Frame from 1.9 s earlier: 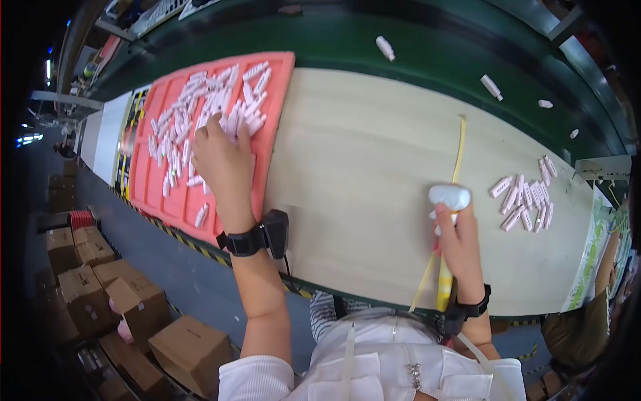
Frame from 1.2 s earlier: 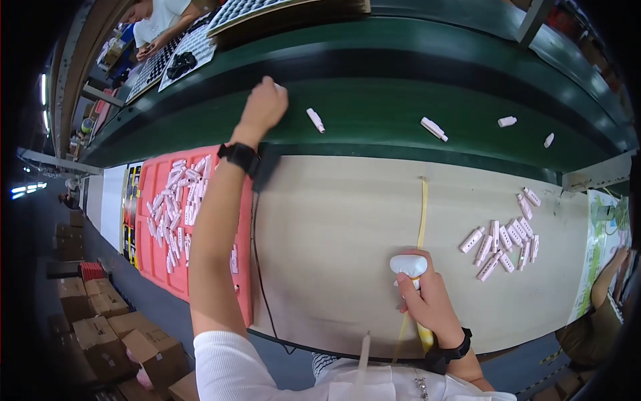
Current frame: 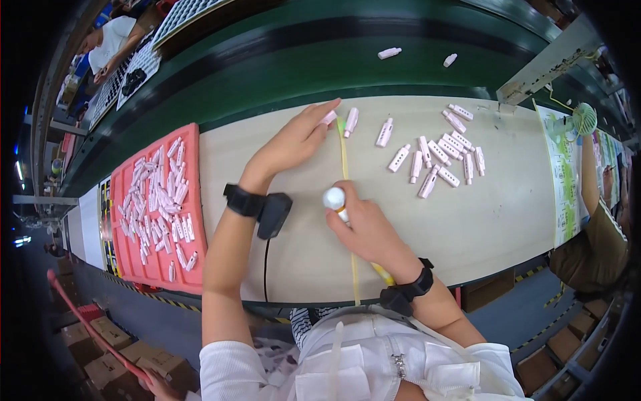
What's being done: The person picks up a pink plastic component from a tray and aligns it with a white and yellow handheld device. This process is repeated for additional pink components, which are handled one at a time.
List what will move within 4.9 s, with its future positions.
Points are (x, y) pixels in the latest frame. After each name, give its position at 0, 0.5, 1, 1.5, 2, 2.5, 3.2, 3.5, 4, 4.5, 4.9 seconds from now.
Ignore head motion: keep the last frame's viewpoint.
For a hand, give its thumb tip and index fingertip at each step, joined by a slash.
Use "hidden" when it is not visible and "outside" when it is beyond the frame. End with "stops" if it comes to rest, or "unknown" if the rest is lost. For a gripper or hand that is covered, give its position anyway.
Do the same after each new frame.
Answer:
white padded mallet with yellow handle: (351, 226) (373, 218) (359, 222) (362, 215) (372, 210) (372, 211) (381, 210) (383, 209) (381, 211) (376, 221) (383, 213)
pink plastic component: (329, 118) (321, 200) (313, 206) (326, 200) (332, 198) (317, 198) (213, 181) (222, 171) (220, 181) stops
pink plastic component: (390, 52) (390, 52) (390, 52) (390, 52) (390, 52) (390, 52) (390, 52) (390, 52) (279, 82) (334, 208) (329, 208)
left hand: (336, 128)/(342, 106) (330, 203)/(326, 195) (327, 210)/(325, 200) (340, 205)/(338, 193) (338, 202)/(339, 196) (315, 198)/(316, 189) (229, 184)/(212, 185) (237, 175)/(220, 170) (284, 86)/(279, 77) (342, 212)/(336, 200) (346, 213)/(338, 200)
right hand: (330, 212)/(336, 193) (353, 199)/(355, 184) (342, 206)/(345, 188) (352, 195)/(356, 182) (342, 196)/(362, 167) (347, 195)/(361, 167) (352, 196)/(361, 171) (358, 195)/(368, 170) (361, 194)/(367, 171) (359, 205)/(361, 187) (361, 196)/(365, 179)

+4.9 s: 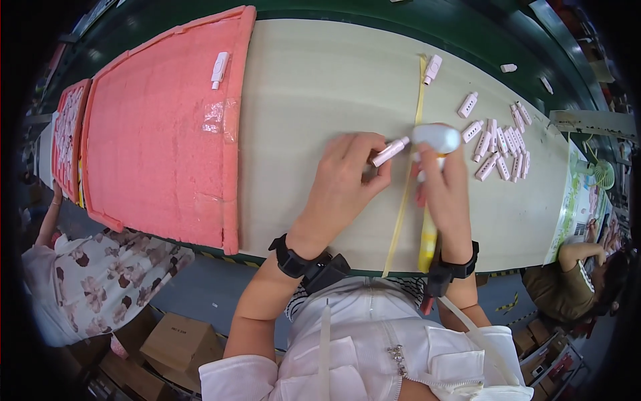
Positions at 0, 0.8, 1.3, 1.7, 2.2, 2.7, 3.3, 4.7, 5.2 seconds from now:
pink plastic component: (391, 151) (397, 154) (161, 88) stops
pink plastic component: hidden hidden hidden outside (394, 152) (402, 154) (388, 154) (201, 92) (196, 104)
pink plastic component: (508, 68) (508, 68) (508, 68) (508, 68) (508, 68) (508, 68) (508, 68) (508, 68) outside
left hand: (383, 166)/(383, 146) (388, 160)/(393, 144) (260, 20)/(255, 6) (367, 32)/(363, 16) (381, 165)/(386, 133) (390, 165)/(392, 137) (386, 163)/(390, 142) (217, 93)/(206, 79) (353, 7)/outside
right hand: (415, 151)/(419, 132) (405, 153)/(425, 120) (405, 152)/(421, 122) (408, 150)/(419, 123) (431, 158)/(432, 131) (421, 145)/(432, 122) (410, 150)/(425, 120) (423, 140)/(417, 131) (420, 138)/(413, 128)

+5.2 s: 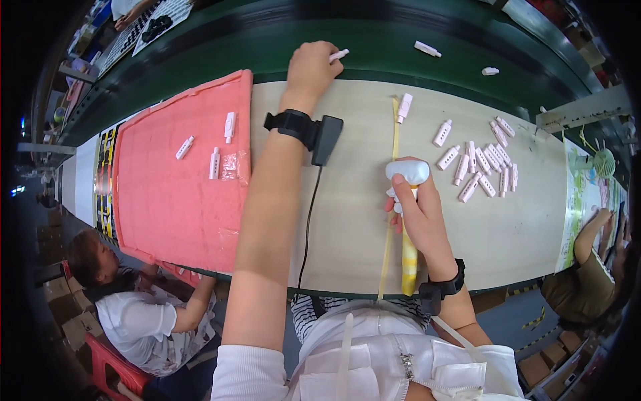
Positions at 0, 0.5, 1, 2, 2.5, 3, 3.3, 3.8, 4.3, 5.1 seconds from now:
pink plastic component: (339, 55) (370, 187) (372, 185) (373, 192) (373, 195) (369, 191) (367, 191) (313, 172) (219, 172) (219, 172)
pink plastic component: (428, 49) (428, 49) (428, 49) (428, 49) (428, 49) hidden hidden hidden (296, 39) (356, 184)
left hand: (338, 61)/(336, 49) (370, 194)/(368, 182) (371, 195)/(369, 182) (380, 194)/(381, 185) (379, 195)/(380, 187) (367, 196)/(366, 180) (369, 199)/(366, 182) (307, 182)/(300, 168) (282, 52)/(285, 36) (360, 192)/(367, 176)
right hand: (398, 175)/(395, 166) (392, 193)/(395, 176) (393, 183)/(397, 169) (390, 189)/(409, 158) (390, 188)/(407, 154) (404, 186)/(405, 164) (388, 199)/(391, 179) (414, 174)/(412, 168) (398, 180)/(400, 167) (399, 187)/(396, 169)

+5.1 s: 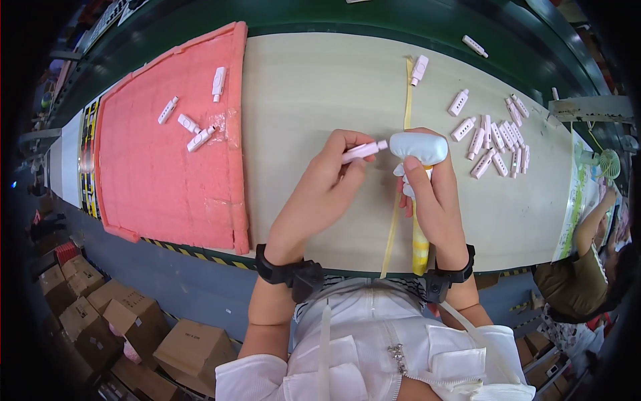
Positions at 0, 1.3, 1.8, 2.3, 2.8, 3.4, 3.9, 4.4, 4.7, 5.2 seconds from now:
pink plastic component: (364, 151) (389, 164) (262, 113) (202, 123) stops
pink plastic component: (447, 21) (447, 21) (447, 21) (447, 21) (369, 103) (367, 155) (382, 158) (358, 143) (197, 84) (190, 97)
pink plastic component: (475, 46) (475, 46) (475, 46) (475, 46) (475, 46) (475, 46) (475, 46) (475, 46) (475, 46) (334, 13)
left hand: (364, 161)/(373, 143) (388, 173)/(390, 150) (270, 125)/(263, 109) outside (361, 113)/(367, 86) (377, 163)/(378, 123) (390, 162)/(378, 125) (353, 145)/(352, 126) (207, 73)/(202, 65) (322, 31)/(324, 15)
right hand: (411, 157)/(407, 137) (405, 159)/(421, 129) (394, 160)/(411, 131) (394, 157)/(409, 131) (413, 151)/(421, 127) (395, 159)/(400, 134) (403, 154)/(420, 125) (398, 159)/(416, 126) stops

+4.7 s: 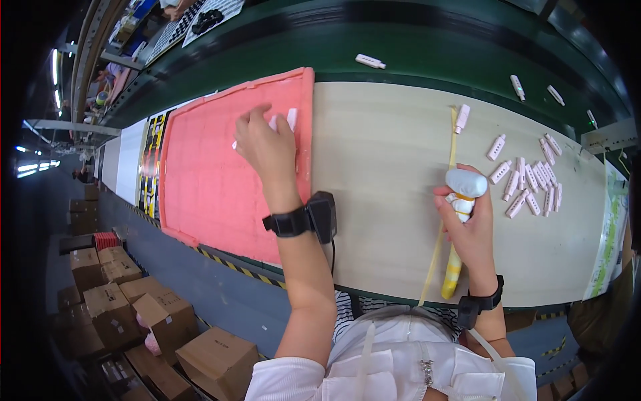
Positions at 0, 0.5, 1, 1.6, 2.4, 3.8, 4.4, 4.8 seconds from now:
pink plastic component: (371, 61) (385, 70) (418, 195) (425, 198) (350, 150) (255, 129) stops
pink plastic component: (518, 87) (518, 87) (518, 87) (518, 87) (518, 87) (423, 201) stops
left hand: (280, 112)/(274, 104) (377, 81)/(379, 67) (420, 202)/(419, 173) (422, 207)/(424, 175) (349, 160)/(344, 144) (421, 212)/(423, 202) (422, 208)/(421, 195) (426, 206)/(427, 193)
right hand: (440, 199)/(457, 168) (442, 198)/(458, 170) (444, 201)/(445, 182) (447, 193)/(458, 171) (437, 200)/(453, 169) (450, 204)/(453, 183) (450, 193)/(457, 174) (444, 198)/(460, 169)

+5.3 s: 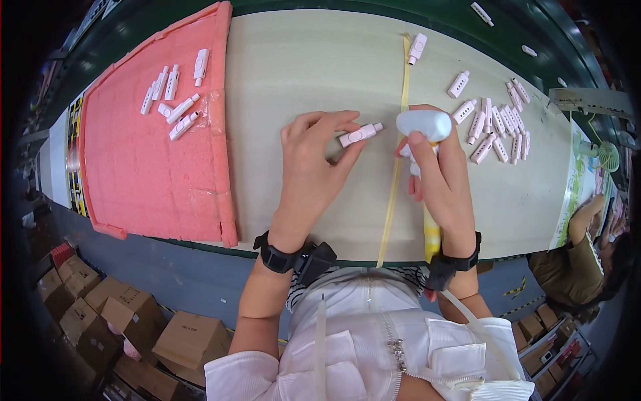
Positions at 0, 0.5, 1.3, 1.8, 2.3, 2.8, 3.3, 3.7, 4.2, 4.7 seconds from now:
white padded mallet with yellow handle: (428, 170) (419, 167) (415, 162) (412, 174) (421, 161) (420, 163) (423, 163) (417, 163) (424, 162) (419, 175)
pink plastic component: (360, 134) (326, 107) (186, 66) stops
pink plastic component: hidden hidden outside (367, 130) (366, 132) (380, 137) (255, 64) (132, 82) stops
pink plastic component: (482, 13) (482, 13) (482, 13) (482, 13) (482, 13) (482, 13) (482, 13) (482, 13) (372, 31) (372, 132)
left hand: (355, 142)/(354, 112) (328, 118)/(319, 92) outside (363, 142)/(359, 111) (369, 140)/(365, 115) (373, 141)/(376, 125) (261, 82)/(255, 68) outside (365, 42)/(363, 26) (368, 142)/(367, 129)
right hand: (406, 138)/(414, 112) (407, 127)/(409, 115) (398, 131)/(401, 116) (397, 141)/(398, 120) (401, 125)/(407, 109) (392, 134)/(411, 102) (392, 135)/(411, 102) (388, 135)/(405, 105) (411, 127)/(413, 107) (402, 132)/(408, 107)

